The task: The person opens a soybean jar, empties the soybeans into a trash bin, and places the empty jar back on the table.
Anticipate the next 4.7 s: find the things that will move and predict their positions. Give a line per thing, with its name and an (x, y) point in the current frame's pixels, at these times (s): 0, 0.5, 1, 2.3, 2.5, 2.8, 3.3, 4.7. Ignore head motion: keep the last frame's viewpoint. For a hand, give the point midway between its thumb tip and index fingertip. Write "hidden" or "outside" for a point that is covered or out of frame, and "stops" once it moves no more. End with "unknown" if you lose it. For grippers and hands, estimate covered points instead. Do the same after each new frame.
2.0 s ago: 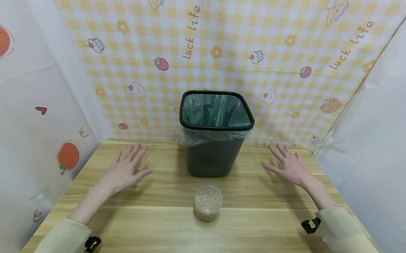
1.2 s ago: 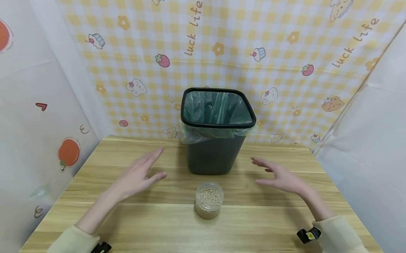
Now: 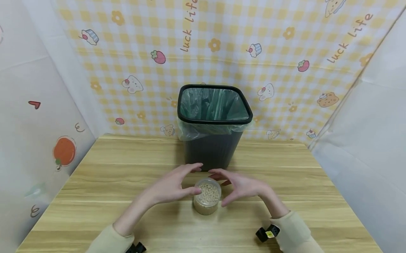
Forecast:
clear plastic soybean jar: (207, 199) (207, 199) (207, 198) (210, 188) (210, 188) (211, 179) (212, 177) (209, 183)
round clear plastic lid: (207, 191) (207, 191) (207, 192) (208, 183) (209, 183) (208, 174) (211, 168) (209, 174)
left hand: (199, 178) (205, 186) (206, 192) (213, 184) (213, 183) (212, 173) (206, 166) (203, 167)
right hand: (212, 188) (205, 195) (204, 196) (207, 189) (207, 189) (205, 179) (208, 174) (206, 181)

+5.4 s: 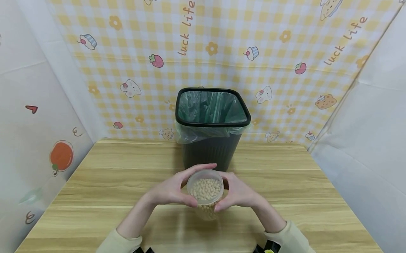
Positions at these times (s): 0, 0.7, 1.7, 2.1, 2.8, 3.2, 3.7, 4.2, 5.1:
clear plastic soybean jar: (206, 196) (210, 179) (213, 174) (224, 170) (239, 163) (240, 163) (243, 162) (251, 152) (258, 105)
round clear plastic lid: (206, 187) (205, 173) (194, 168) (179, 180) (193, 214) (196, 225) stops
left hand: (205, 183) (207, 172) (195, 168) (178, 180) (192, 215) (196, 226) (193, 210) (175, 141) (174, 114)
right hand: (203, 194) (204, 178) (207, 177) (220, 173) (236, 164) (236, 164) (239, 164) (248, 152) (253, 99)

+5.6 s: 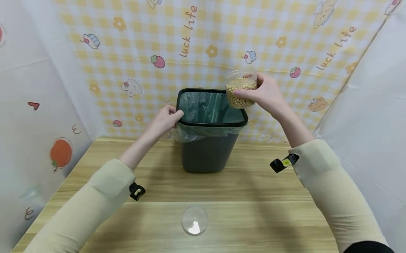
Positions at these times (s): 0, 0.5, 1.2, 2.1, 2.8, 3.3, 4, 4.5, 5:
clear plastic soybean jar: (241, 89) (226, 90) (221, 91) (221, 93) (222, 94) (222, 93) (222, 93) (220, 93) (218, 92)
right hand: (236, 85) (221, 88) (218, 92) (219, 92) (220, 93) (220, 92) (220, 92) (218, 92) (215, 90)

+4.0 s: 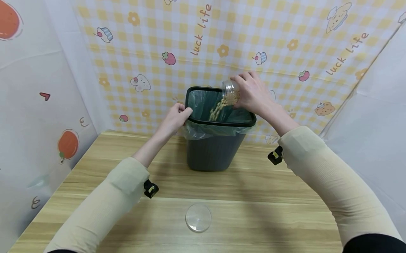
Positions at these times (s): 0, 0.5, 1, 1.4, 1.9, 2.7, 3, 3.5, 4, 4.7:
clear plastic soybean jar: (232, 93) (230, 93) (228, 91) (226, 91) (221, 93) (239, 88) (249, 95) (249, 133) (240, 167) (229, 197)
right hand: (230, 92) (228, 92) (226, 90) (224, 85) (218, 90) (235, 84) (246, 90) (247, 131) (238, 167) (228, 199)

